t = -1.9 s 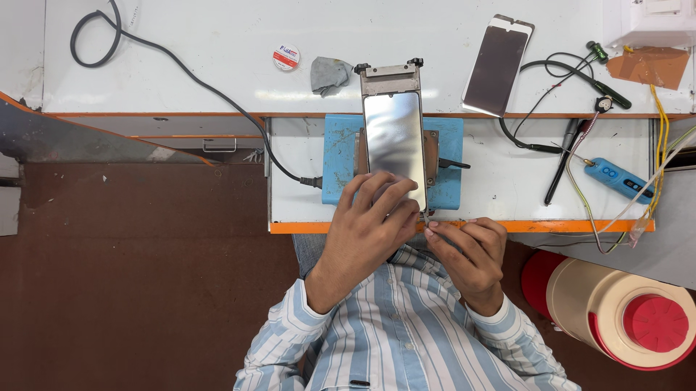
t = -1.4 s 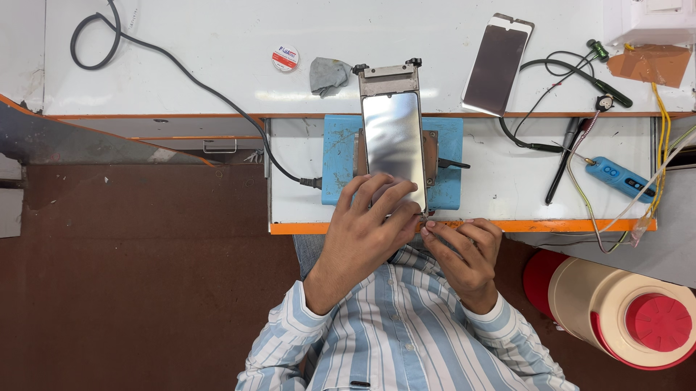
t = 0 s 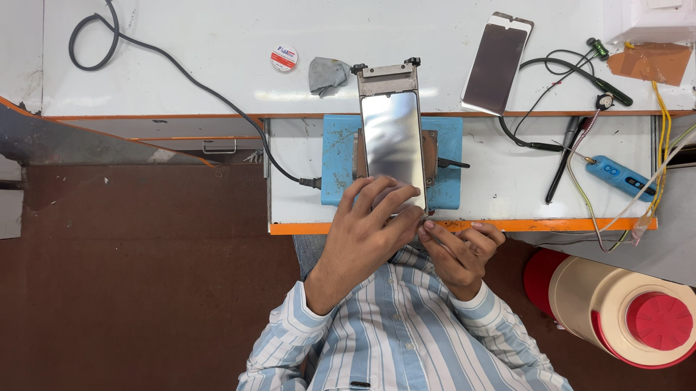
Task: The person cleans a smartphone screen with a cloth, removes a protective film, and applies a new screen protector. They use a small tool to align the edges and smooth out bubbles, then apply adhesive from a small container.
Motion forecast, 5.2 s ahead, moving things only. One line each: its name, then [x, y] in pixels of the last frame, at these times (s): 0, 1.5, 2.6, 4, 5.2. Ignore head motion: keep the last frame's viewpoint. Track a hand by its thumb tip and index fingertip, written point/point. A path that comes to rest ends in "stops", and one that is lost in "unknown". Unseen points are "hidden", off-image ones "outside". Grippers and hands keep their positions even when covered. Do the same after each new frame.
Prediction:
small metal blade: [423, 222] [430, 221] [461, 192] hidden hidden
left hand: [415, 234]/[413, 216] [425, 228]/[425, 200] [415, 215]/[414, 195] [411, 216]/[396, 191] [406, 212]/[396, 199]
right hand: [417, 237]/[421, 238] [425, 240]/[431, 242] [459, 206]/[466, 203] [429, 201]/[421, 186] [424, 175]/[437, 173]

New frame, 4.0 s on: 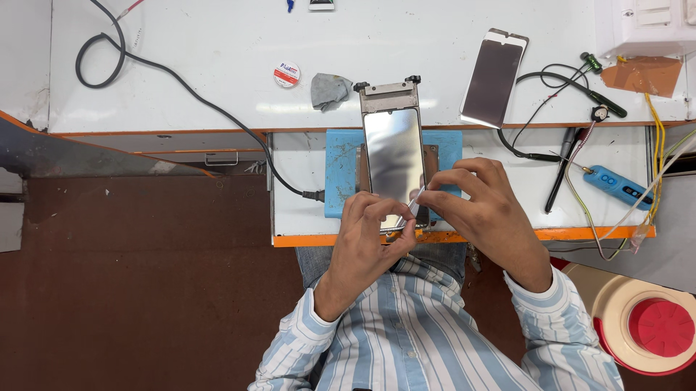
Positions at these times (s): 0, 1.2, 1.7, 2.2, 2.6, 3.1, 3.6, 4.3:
left hand: [413, 227]/[398, 203] [408, 223]/[398, 211] [410, 220]/[402, 213] [429, 233]/[403, 209] [368, 196]/[352, 183] [363, 144]/[356, 113] [385, 106]/[382, 103] [382, 119]/[369, 118]
right hand: [430, 211]/[422, 198] [425, 187]/[438, 184] [413, 163]/[427, 169] [414, 163]/[427, 167] [412, 166]/[423, 168] [415, 171]/[424, 169] [415, 170]/[426, 170] [424, 170]/[436, 170]

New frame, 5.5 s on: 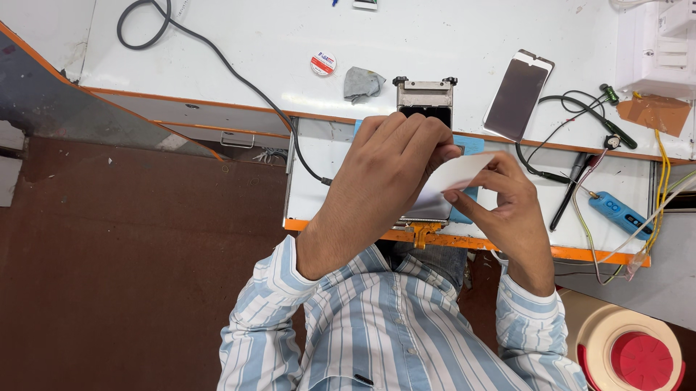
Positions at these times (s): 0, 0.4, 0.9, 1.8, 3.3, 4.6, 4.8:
translucent silvery film sheet: [448, 180] [459, 195] [465, 198] [468, 260] [480, 266] [457, 300] [457, 300]
left hand: [454, 157]/[440, 144] [468, 184]/[450, 166] [474, 188]/[455, 167] [395, 197]/[399, 193] [414, 238]/[411, 223] [405, 250]/[404, 238] [403, 250]/[404, 240]
right hand: [446, 199]/[451, 183] [448, 215]/[452, 194] [450, 216]/[454, 197] [462, 252]/[467, 235] [472, 252]/[478, 238] [463, 292]/[470, 279] [463, 292]/[471, 279]

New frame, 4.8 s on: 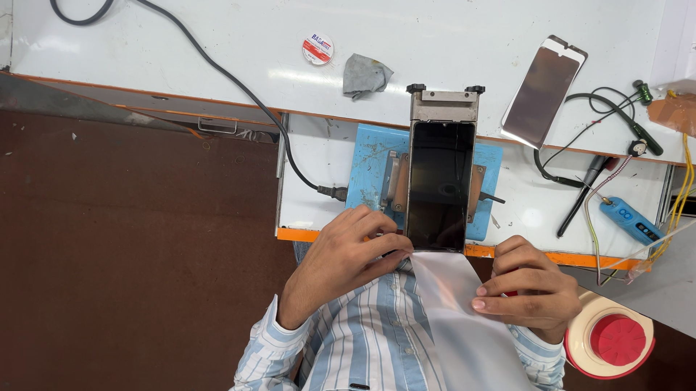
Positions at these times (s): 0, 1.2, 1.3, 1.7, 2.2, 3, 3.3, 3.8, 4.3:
translucent silvery film sheet: [462, 320] [466, 320] [465, 321] [472, 307] [493, 235] [448, 190] [445, 179] [457, 180] [450, 184]
left hand: [405, 261]/[406, 250] [389, 231]/[404, 218] [388, 224]/[406, 215] [389, 220]/[402, 214] [398, 222]/[411, 211] [409, 230]/[412, 213] [394, 204]/[397, 185] [431, 175]/[440, 157] [428, 171]/[434, 155]
right hand: [469, 310]/[479, 301] [464, 297]/[475, 294] [463, 297]/[475, 295] [465, 278]/[475, 268] [490, 241]/[485, 219] [434, 181]/[407, 167] [429, 184]/[416, 175] [435, 214]/[420, 202] [483, 151]/[494, 123]

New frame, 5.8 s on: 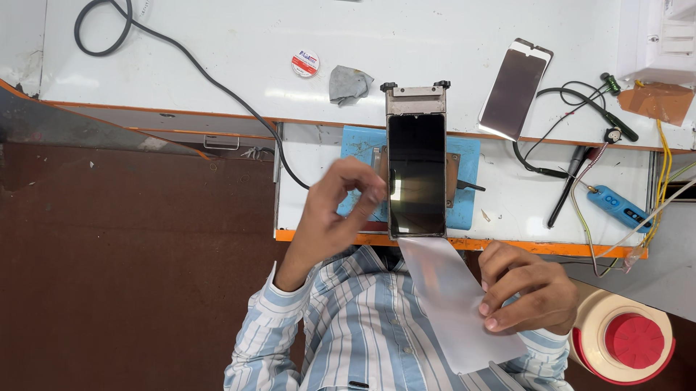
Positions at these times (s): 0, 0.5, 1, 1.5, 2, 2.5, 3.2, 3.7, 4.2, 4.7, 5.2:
translucent silvery film sheet: [457, 302] [457, 298] [448, 282] [440, 261] [458, 274] [464, 279] [464, 280] [468, 279] [468, 280] [462, 278] [460, 278]
left hand: [373, 195]/[376, 182] [404, 221]/[384, 187] [401, 227]/[401, 212] [405, 229]/[402, 213] [405, 228]/[403, 216] [421, 241]/[404, 227] [427, 237]/[441, 221] [418, 228]/[431, 215] [414, 231]/[426, 215] [402, 235]/[409, 220] [383, 239]/[391, 222]
right hand: [487, 338]/[491, 322] [484, 340]/[488, 327] [468, 310]/[472, 295] [468, 297]/[470, 281] [507, 259]/[476, 266] [451, 243]/[451, 242] [452, 244]/[454, 246] stops

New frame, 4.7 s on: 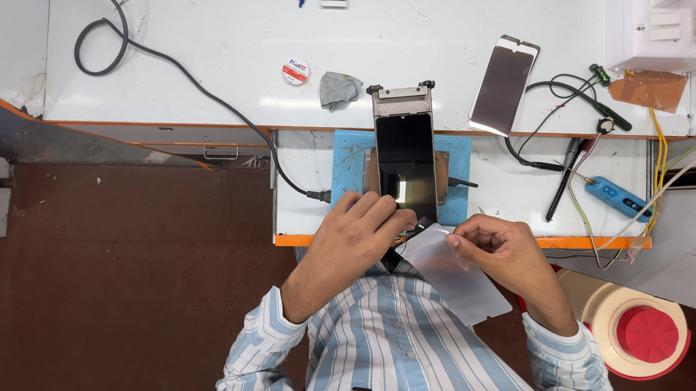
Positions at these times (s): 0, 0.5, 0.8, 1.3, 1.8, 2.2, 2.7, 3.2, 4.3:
translucent silvery film sheet: [454, 274] [451, 273] [451, 274] [452, 275] [457, 276] [502, 262] [573, 35] stops
thin black and white strip: [412, 228] [402, 233] [396, 234] [383, 234] [381, 235] [380, 228] [386, 217] [394, 215] [395, 232]
left hand: [399, 235]/[405, 219] [380, 240]/[387, 223] [375, 239]/[373, 226] [366, 241]/[358, 227] [364, 241]/[356, 226] [367, 233]/[362, 216] [375, 195]/[374, 179] [391, 193]/[396, 176] [386, 250]/[393, 227]
right hand: [452, 241]/[454, 247] [452, 241]/[453, 247] [454, 242]/[454, 246] [455, 243]/[456, 246] [463, 246]/[464, 250] [518, 238]/[518, 235] [528, 100]/[519, 94] [413, 240]/[403, 224] [412, 242]/[410, 228]

